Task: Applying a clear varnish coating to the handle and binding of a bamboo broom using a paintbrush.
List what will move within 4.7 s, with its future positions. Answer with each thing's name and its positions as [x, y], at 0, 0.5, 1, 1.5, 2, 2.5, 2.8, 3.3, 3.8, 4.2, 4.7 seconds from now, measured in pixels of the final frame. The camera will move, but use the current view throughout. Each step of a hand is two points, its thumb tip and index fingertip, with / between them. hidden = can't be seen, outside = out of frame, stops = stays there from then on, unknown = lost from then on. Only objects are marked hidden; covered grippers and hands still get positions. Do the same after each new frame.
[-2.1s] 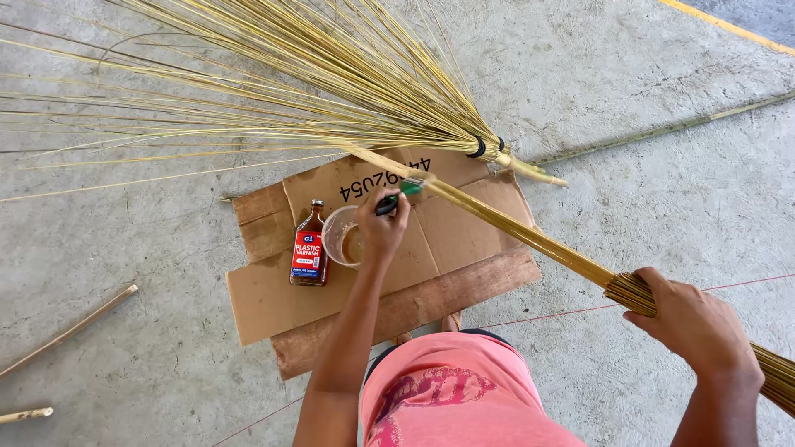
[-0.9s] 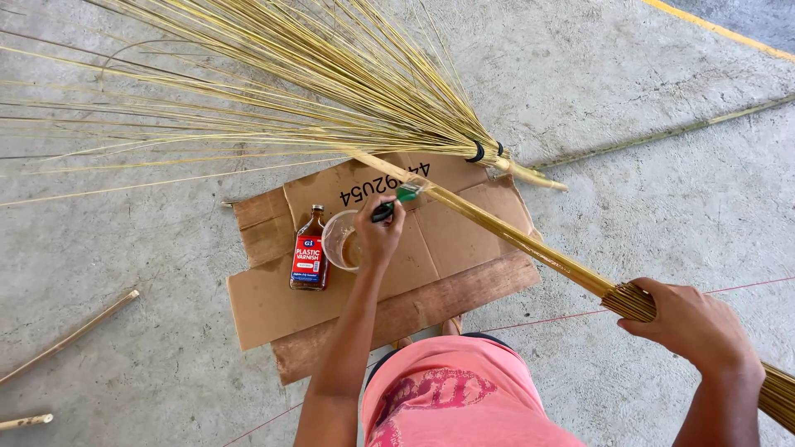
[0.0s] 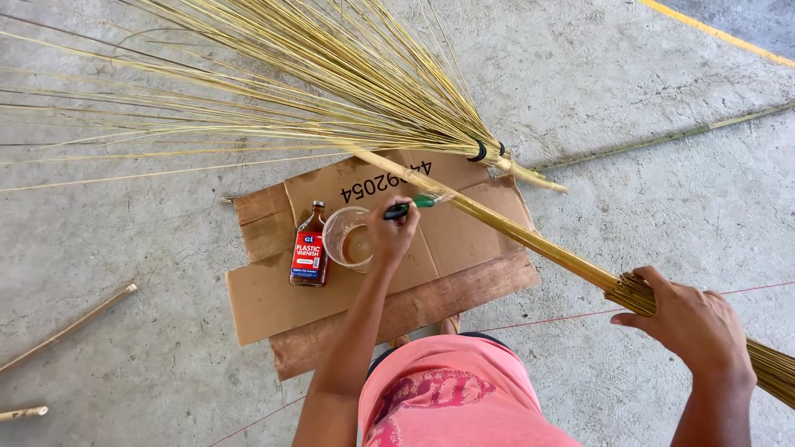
green and black paintbrush: [414, 205] [409, 201] [399, 191] [414, 204] [396, 198] [404, 202] [401, 206] [407, 207] [420, 213] [397, 203] [403, 190]
left hand: [414, 204]/[410, 203] [412, 203]/[410, 203] [401, 191]/[394, 191] [412, 204]/[411, 205] [397, 201]/[393, 198] [402, 201]/[400, 202] [401, 205]/[399, 206] [405, 204]/[402, 207] [418, 213]/[418, 214] [397, 201]/[394, 202] [402, 193]/[400, 191]
right hand: [610, 321]/[641, 283] [609, 314]/[638, 282] [611, 313]/[637, 287] [626, 311]/[642, 284] [606, 307]/[640, 280] [617, 316]/[634, 287] [620, 309]/[639, 290] [615, 315]/[628, 286] [602, 310]/[632, 288] [595, 305]/[621, 286] [597, 311]/[625, 277]

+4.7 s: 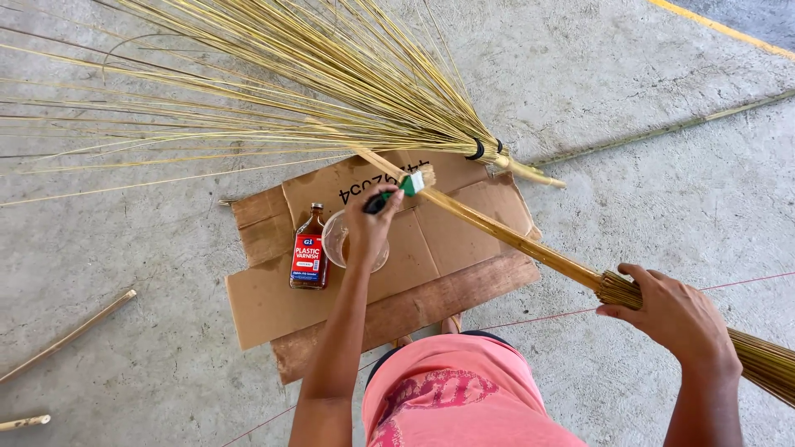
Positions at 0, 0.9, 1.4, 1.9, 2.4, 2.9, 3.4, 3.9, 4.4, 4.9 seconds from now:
green and black paintbrush: [401, 190] [421, 209] [403, 200] [407, 203] [424, 215] [411, 209] [414, 199] [403, 187] [402, 184] [396, 184]
left hand: [400, 194]/[399, 191] [426, 213]/[425, 208] [407, 205]/[404, 198] [410, 209]/[409, 200] [424, 226]/[426, 216] [413, 219]/[415, 209] [417, 193]/[411, 198] [406, 173]/[397, 187] [404, 170]/[398, 184] [400, 171]/[393, 183]
right hand: [598, 309]/[625, 274] [621, 311]/[626, 284] [622, 314]/[626, 282] [603, 313]/[627, 284] [619, 315]/[631, 279] [620, 315]/[627, 281] [621, 316]/[630, 282] [619, 315]/[624, 277] [618, 314]/[625, 283] [627, 315]/[632, 285]

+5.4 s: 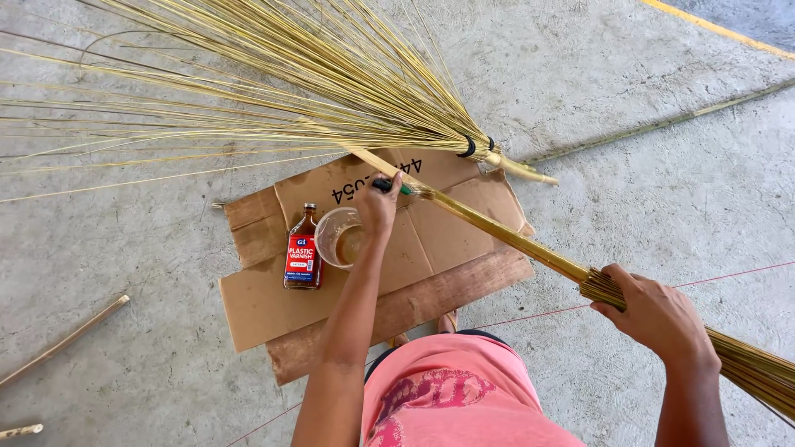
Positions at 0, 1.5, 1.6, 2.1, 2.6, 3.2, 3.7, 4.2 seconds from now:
green and black paintbrush: [397, 187] [400, 190] [395, 190] [371, 176] [400, 179] [373, 176] [373, 181] [389, 190]
stick broom with long bamboo handle: [565, 267] [562, 270] [563, 270] [564, 275] [617, 282] [602, 271] [604, 266] [609, 272]
left hand: [399, 175]/[394, 187] [404, 177]/[395, 192] [399, 180]/[392, 188] [382, 174]/[370, 173] [402, 166]/[398, 178] [371, 166]/[364, 173] [372, 173]/[370, 187] [390, 179]/[386, 189]
right hand: [593, 303]/[608, 288] [600, 312]/[605, 276] [600, 315]/[606, 278] [588, 320]/[611, 288] [667, 332]/[675, 287] [653, 325]/[661, 282] [660, 321]/[663, 277] [657, 329]/[667, 290]

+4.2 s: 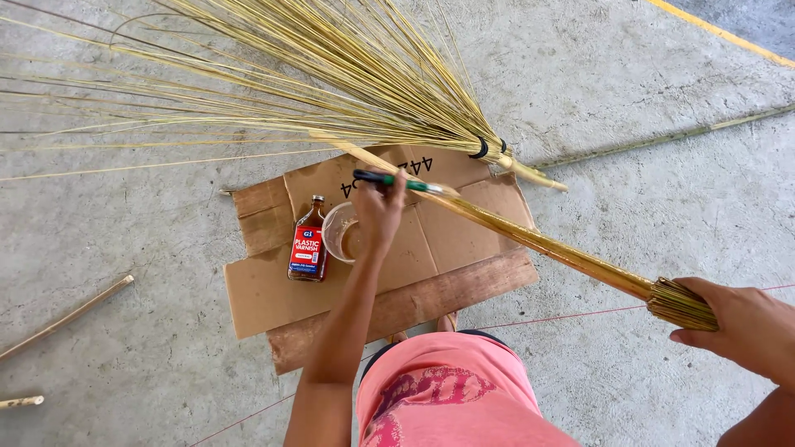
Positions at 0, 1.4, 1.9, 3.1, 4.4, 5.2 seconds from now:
green and black paintbrush: [402, 184] [351, 230] [358, 235] [354, 208] [358, 220] [311, 220]
stick broom with long bamboo handle: [620, 281] [613, 275] [612, 280] [606, 276] [597, 272] [595, 273]
left hand: [405, 174]/[400, 183] [356, 234]/[351, 228] [357, 244]/[357, 228] [357, 214]/[352, 211] [365, 225]/[357, 217] [275, 206]/[285, 223]
right hand: [666, 341]/[679, 302] [660, 336]/[670, 291] [659, 341]/[671, 296] [653, 338]/[667, 296] [642, 331]/[655, 291] [634, 330]/[653, 292]

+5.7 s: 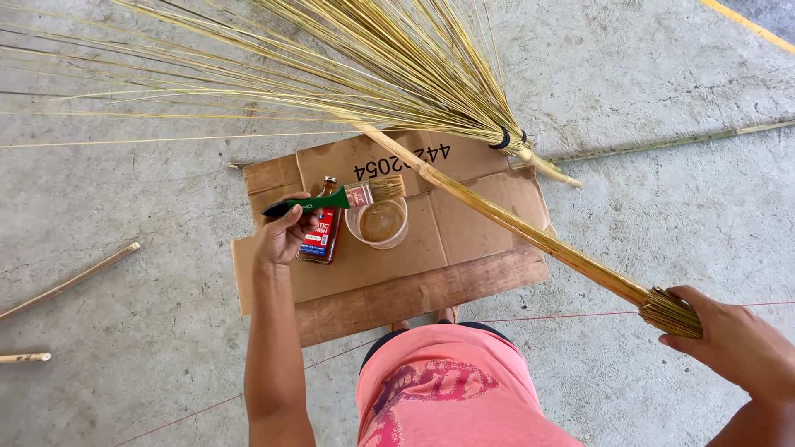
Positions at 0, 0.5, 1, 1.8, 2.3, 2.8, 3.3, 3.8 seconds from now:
green and black paintbrush: [338, 200] [339, 219] [335, 222] [337, 223] [338, 206] [406, 172] [426, 169] [435, 171]
stick broom with long bamboo handle: [615, 283] [614, 289] [614, 282] [603, 279] [609, 288] [657, 339] stops
left hand: [295, 205]/[304, 197] [321, 226]/[322, 218] [301, 225]/[307, 219] [299, 215]/[312, 224] [314, 201]/[314, 201] [388, 154]/[390, 162] [420, 151]/[414, 161] [427, 151]/[425, 164]
right hand: [660, 339]/[677, 306] [649, 336]/[671, 317] [657, 322]/[678, 298] [644, 336]/[664, 305] [643, 344]/[658, 324] [701, 414]/[722, 369] [710, 418]/[728, 371] [710, 416]/[728, 369]

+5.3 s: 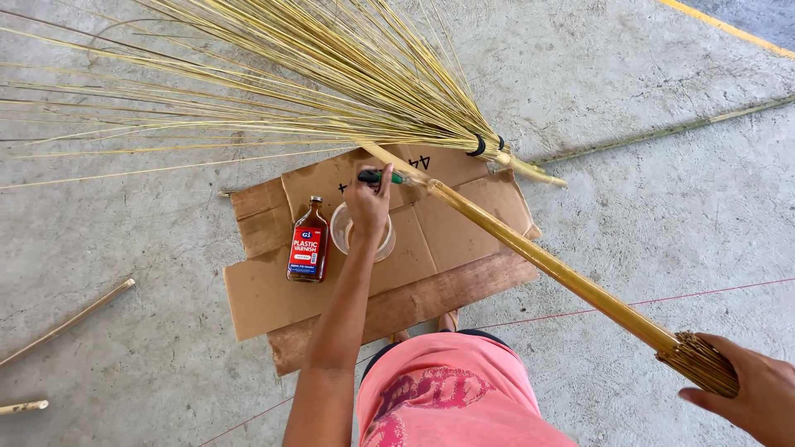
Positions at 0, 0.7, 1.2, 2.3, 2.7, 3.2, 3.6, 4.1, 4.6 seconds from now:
green and black paintbrush: [390, 178] [398, 180] [402, 185] [400, 183] [395, 179] [404, 181] [388, 169] [345, 182] [322, 189]
stick broom with long bamboo handle: [634, 323] [624, 317] [622, 311] [613, 309] [608, 309] [605, 304] [586, 297] [640, 255] [583, 247]
left hand: [392, 169]/[383, 181] [400, 167]/[390, 179] [399, 173]/[397, 183] [402, 173]/[395, 180] [403, 170]/[391, 179] [412, 176]/[401, 181] [397, 162]/[384, 169] [344, 176]/[337, 182] [316, 187]/[310, 194]
right hand: [677, 395]/[703, 348] [675, 382]/[700, 340] [667, 379]/[692, 330] [656, 381]/[680, 333] [655, 381]/[670, 340] [651, 366]/[665, 327] [622, 361]/[642, 318] [695, 297]/[705, 265] [622, 291]/[640, 258]

